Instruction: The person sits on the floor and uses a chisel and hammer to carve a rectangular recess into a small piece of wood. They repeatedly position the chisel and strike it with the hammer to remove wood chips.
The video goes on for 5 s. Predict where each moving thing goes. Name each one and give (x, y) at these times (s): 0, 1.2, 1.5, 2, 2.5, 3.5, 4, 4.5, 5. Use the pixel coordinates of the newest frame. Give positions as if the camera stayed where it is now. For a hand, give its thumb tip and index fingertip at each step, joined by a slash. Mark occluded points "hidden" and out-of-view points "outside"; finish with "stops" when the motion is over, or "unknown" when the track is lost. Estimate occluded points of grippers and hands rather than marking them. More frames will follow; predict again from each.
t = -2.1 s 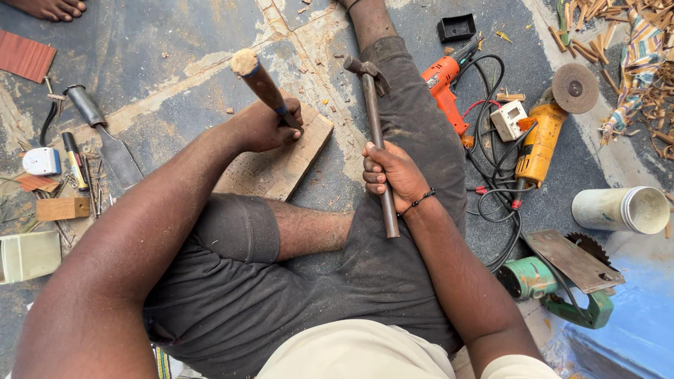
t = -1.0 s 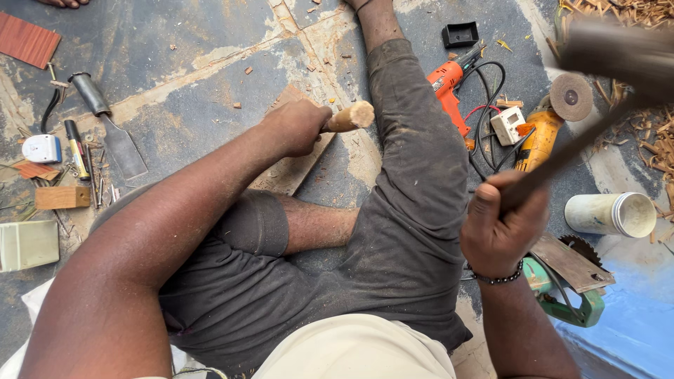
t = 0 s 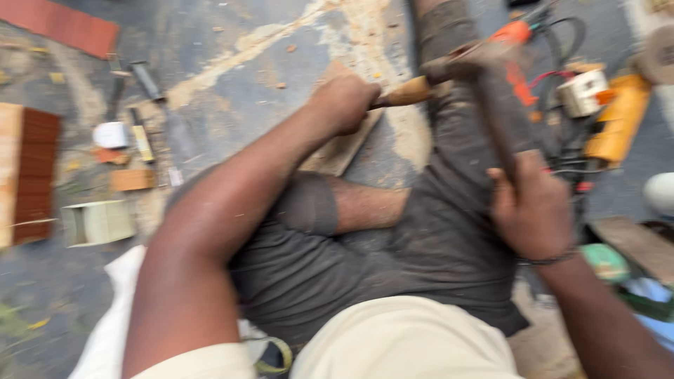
claw hammer with metal handle: (500, 142) (437, 152) (439, 153) (436, 154) (436, 153) (439, 152) (438, 151) (434, 152) (438, 150)
chisel with wooden handle: (398, 96) (325, 56) (353, 50) (351, 54) (345, 44) (362, 29) (331, 81) (289, 120) (290, 127)
left hand: (362, 109)/(370, 102) (347, 104)/(351, 102) (338, 101)/(341, 99) (357, 103)/(355, 102) (353, 103)/(354, 97) (369, 72)/(366, 52) (340, 100)/(349, 75) (319, 127)/(306, 114) (327, 125)/(325, 111)
right hand: (495, 168)/(515, 164) (427, 173)/(429, 177) (427, 171)/(431, 177) (423, 171)/(427, 175) stops

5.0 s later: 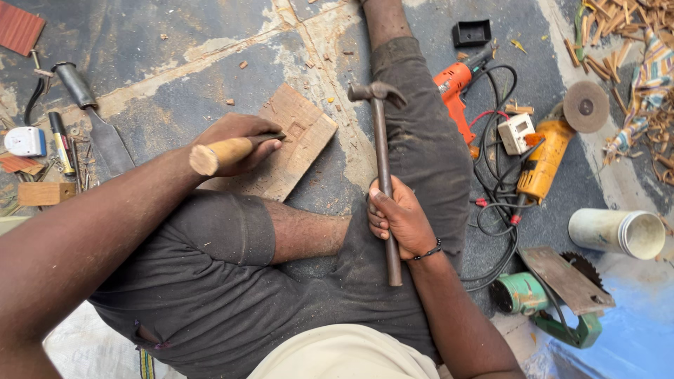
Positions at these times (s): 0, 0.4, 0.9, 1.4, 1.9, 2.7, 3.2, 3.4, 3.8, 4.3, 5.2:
claw hammer with metal handle: (383, 172) (376, 124) (308, 105) (277, 123) (247, 130) (233, 159) (303, 117) (299, 91) (377, 94) (347, 89) (327, 84)
chisel with wooden handle: (238, 148) (244, 149) (236, 156) (226, 159) (220, 162) (227, 155) (232, 151) (233, 136) (224, 132) (229, 139) (229, 138)
left hand: (276, 146)/(275, 132) (281, 143)/(278, 130) (269, 147)/(268, 131) (267, 145)/(268, 127) (268, 145)/(271, 125) (282, 144)/(282, 141) (273, 146)/(273, 134) (272, 139)/(274, 129) stops
right hand: (372, 189)/(375, 193) (357, 165)/(362, 172) (311, 123)/(323, 121) (309, 130)/(325, 112) (300, 140)/(317, 117) (300, 131)/(303, 117) (332, 107)/(333, 97) (314, 118)/(335, 112) (357, 101)/(361, 114) (330, 112)/(342, 126) (322, 118)/(336, 120)

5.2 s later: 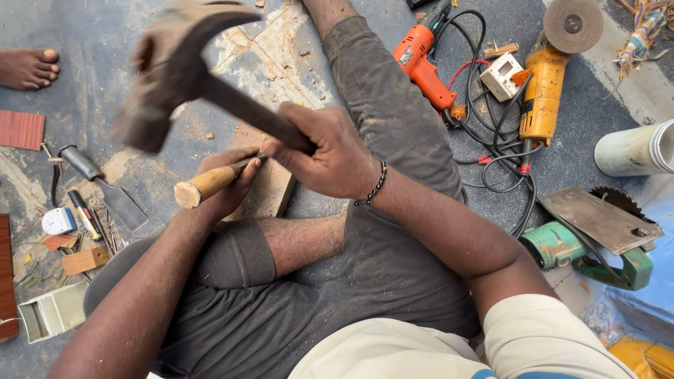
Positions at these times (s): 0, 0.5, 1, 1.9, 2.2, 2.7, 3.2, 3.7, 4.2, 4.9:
claw hammer with metal handle: (258, 114) (203, 186) (194, 172) (192, 191) (185, 189) (221, 185) (258, 142) (342, 93) (344, 97) (345, 100)
chisel with wooden handle: (221, 177) (216, 185) (212, 192) (216, 190) (217, 190) (223, 185) (230, 180) (207, 153) (207, 186) (218, 189)
left hand: (260, 163)/(257, 151) (265, 159)/(265, 143) (263, 159)/(267, 148) (264, 169)/(263, 162) (261, 168)/(261, 158) (260, 163)/(257, 148) (266, 164)/(265, 154) (253, 150)/(252, 149) (252, 171)/(255, 157) (258, 173)/(258, 160)
right hand: (262, 149)/(283, 143) (259, 182)/(264, 162) (243, 181)/(252, 161) (255, 152)/(245, 142) (244, 146)/(236, 131) (252, 143)/(245, 143) (283, 104)/(289, 108) (317, 115)/(329, 120) stops

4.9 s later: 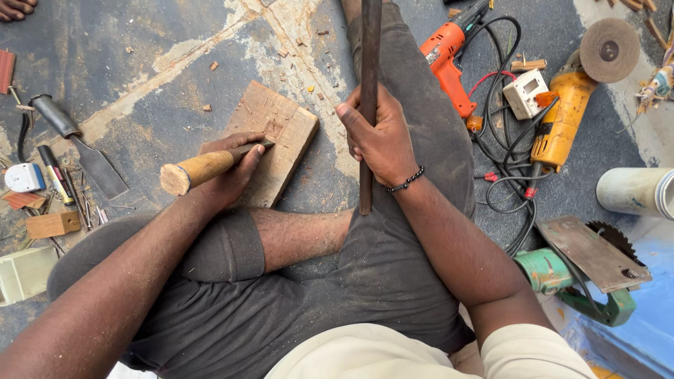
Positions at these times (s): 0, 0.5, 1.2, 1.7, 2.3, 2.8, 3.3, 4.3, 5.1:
claw hammer with metal handle: (369, 89) (368, 97) (352, 60) (278, 95) (276, 99) (300, 113) (293, 95) (349, 139) (347, 139)
chisel with wooden handle: (216, 163) (215, 162) (225, 153) (242, 141) (243, 148) (245, 150) (232, 143) (224, 119) (214, 115)
left hand: (261, 152)/(261, 138) (261, 150)/(261, 137) (267, 145)/(267, 138) (272, 148)/(264, 145) (274, 148)/(270, 146) (273, 154)/(271, 149) (268, 143)/(266, 140) (272, 133)/(277, 143) (266, 133)/(268, 131)
right hand: (340, 106)/(350, 112) (342, 103)/(352, 111) (301, 93)/(322, 102) (303, 131)/(302, 116) (337, 107)/(334, 97) (336, 113)/(337, 95) (302, 125)/(327, 124) (327, 126)/(336, 137) (325, 129)/(334, 139)

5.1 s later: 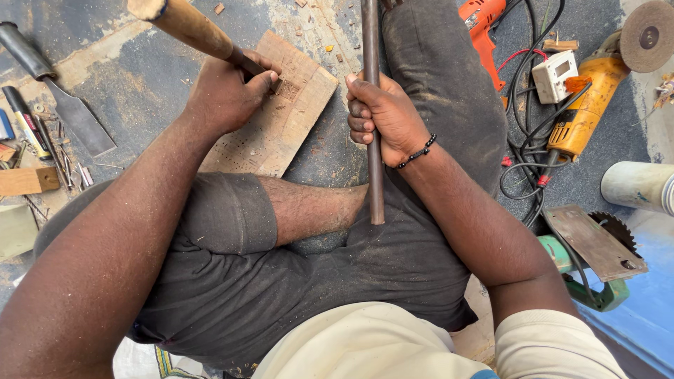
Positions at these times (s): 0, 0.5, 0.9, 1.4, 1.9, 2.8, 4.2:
claw hammer with metal handle: (373, 95) (375, 67) (305, 41) (409, 8) (343, 3) (382, 93) (376, 104)
chisel with wooden handle: (213, 44) (225, 51) (240, 54) (244, 44) (262, 52) (228, 41) (280, 3)
left hand: (273, 77)/(274, 75) (275, 80)/(276, 77) (273, 83)/(272, 79) (275, 80)/(274, 77) (280, 77)/(270, 74) (271, 79)/(274, 77) (283, 71)/(285, 65)
right hand: (349, 79)/(357, 93) (350, 73)/(357, 86) (336, 63)/(370, 41) (365, 24)/(390, 13) (377, 38)/(405, 12) (367, 90)/(373, 96) (360, 94)/(370, 99)

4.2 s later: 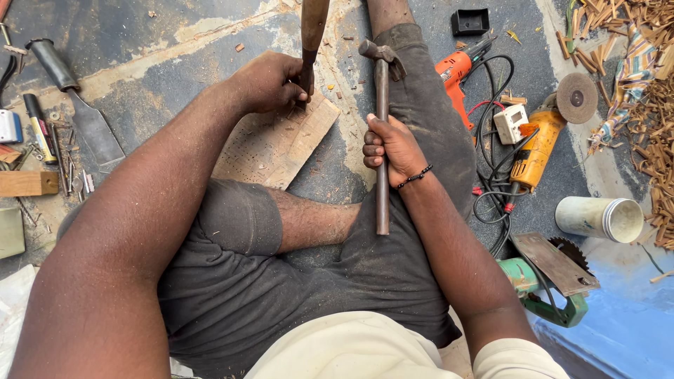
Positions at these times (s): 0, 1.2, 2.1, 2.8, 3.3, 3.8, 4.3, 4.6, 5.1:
claw hammer with metal handle: (381, 126) (406, 39) (400, 114) (400, 114) (399, 115) (541, 69) (415, 97) (397, 110) (392, 118)
chisel with wooden handle: (310, 44) (310, 36) (300, 53) (280, 42) (271, 72) (293, 71) (337, 120) (333, 128) (330, 82)
left hand: (305, 96)/(306, 92) (297, 94)/(305, 83) (291, 105)/(293, 101) (292, 94)/(290, 87) (292, 105)/(288, 96) (290, 105)/(289, 97) (304, 105)/(309, 105) (304, 111)/(309, 105) (303, 99)/(313, 90)
right hand: (370, 117)/(376, 123) (409, 72)/(420, 66) (393, 112)/(393, 122) (388, 115)/(393, 124) (386, 116)/(392, 123) (474, 77)/(467, 79) (398, 109)/(401, 112) (389, 112)/(392, 119) (385, 112)/(385, 119)

